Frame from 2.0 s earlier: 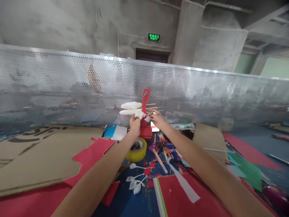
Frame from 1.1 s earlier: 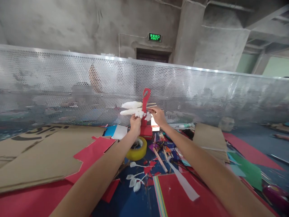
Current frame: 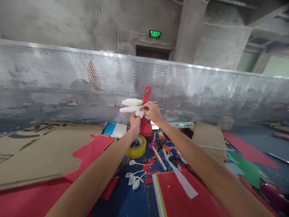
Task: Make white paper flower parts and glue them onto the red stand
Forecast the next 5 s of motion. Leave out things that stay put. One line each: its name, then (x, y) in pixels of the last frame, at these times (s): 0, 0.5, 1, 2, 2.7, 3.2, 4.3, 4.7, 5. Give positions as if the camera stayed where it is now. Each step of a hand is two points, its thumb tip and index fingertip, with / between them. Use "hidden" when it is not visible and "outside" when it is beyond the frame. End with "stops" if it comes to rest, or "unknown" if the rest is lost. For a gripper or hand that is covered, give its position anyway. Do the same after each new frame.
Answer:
left hand: (142, 116)/(141, 111) (143, 115)/(143, 112) (141, 112)/(141, 111) (140, 108)/(139, 109) (141, 112)/(139, 108) stops
right hand: (142, 109)/(142, 110) (144, 108)/(149, 106) (142, 108)/(145, 109) (141, 109)/(143, 108) (141, 110)/(144, 107) (141, 110)/(143, 109) (143, 115)/(148, 106) (142, 111)/(145, 111) (143, 110)/(143, 112)

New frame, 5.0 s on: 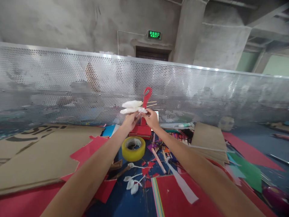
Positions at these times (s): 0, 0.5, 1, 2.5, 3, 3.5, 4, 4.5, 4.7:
right hand: (142, 112)/(142, 113) (139, 114)/(140, 114) (139, 114)/(141, 114) (139, 114)/(141, 114) (138, 113)/(141, 114) (139, 113)/(141, 113) (142, 111)/(140, 112) (144, 108)/(145, 106) (143, 107)/(144, 106)

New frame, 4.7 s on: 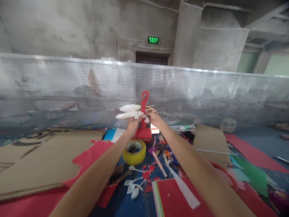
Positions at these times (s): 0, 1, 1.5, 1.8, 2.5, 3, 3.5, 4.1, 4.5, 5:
small white paper flower sprig: (141, 116) (140, 116) (141, 116) (141, 116) (141, 118) (142, 118) (144, 120) stops
left hand: (144, 115)/(141, 112) (143, 113)/(142, 114) (143, 114)/(143, 114) (143, 115)/(143, 114) (138, 113)/(140, 114) (139, 116)/(140, 114) (143, 119)/(145, 114) (141, 113)/(141, 113) stops
right hand: (143, 110)/(144, 108) (145, 114)/(143, 115) (145, 113)/(143, 114) (145, 113)/(143, 114) (144, 113)/(144, 114) (143, 114)/(144, 114) (141, 115)/(145, 114) (141, 115)/(144, 112) stops

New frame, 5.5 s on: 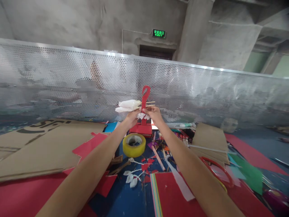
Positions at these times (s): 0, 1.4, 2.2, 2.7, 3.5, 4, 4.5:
scissors with red and yellow handles: (211, 170) (211, 170) (211, 170) (211, 170) (211, 170) (202, 184) (204, 183)
right hand: (142, 109)/(144, 109) (151, 102)/(152, 106) (168, 98)/(169, 101) (179, 151)/(180, 152) (183, 145)/(182, 140) (173, 168)/(168, 163) (179, 152)/(172, 145)

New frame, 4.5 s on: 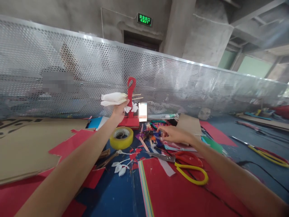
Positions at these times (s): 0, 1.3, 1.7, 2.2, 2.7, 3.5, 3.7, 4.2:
blue hot glue gun: (158, 139) (156, 136) (156, 136) (161, 126) (163, 123) (164, 106) (165, 101) (160, 106)
right hand: (163, 140)/(157, 135) (155, 142)/(153, 131) (154, 143)/(153, 130) (160, 132)/(161, 122) (162, 129)/(168, 127) (170, 115)/(172, 113) (168, 111)/(171, 109) (163, 111)/(166, 110)

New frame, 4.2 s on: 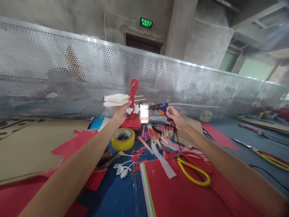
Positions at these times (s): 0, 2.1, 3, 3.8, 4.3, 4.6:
blue hot glue gun: (163, 108) hidden (158, 104) stops

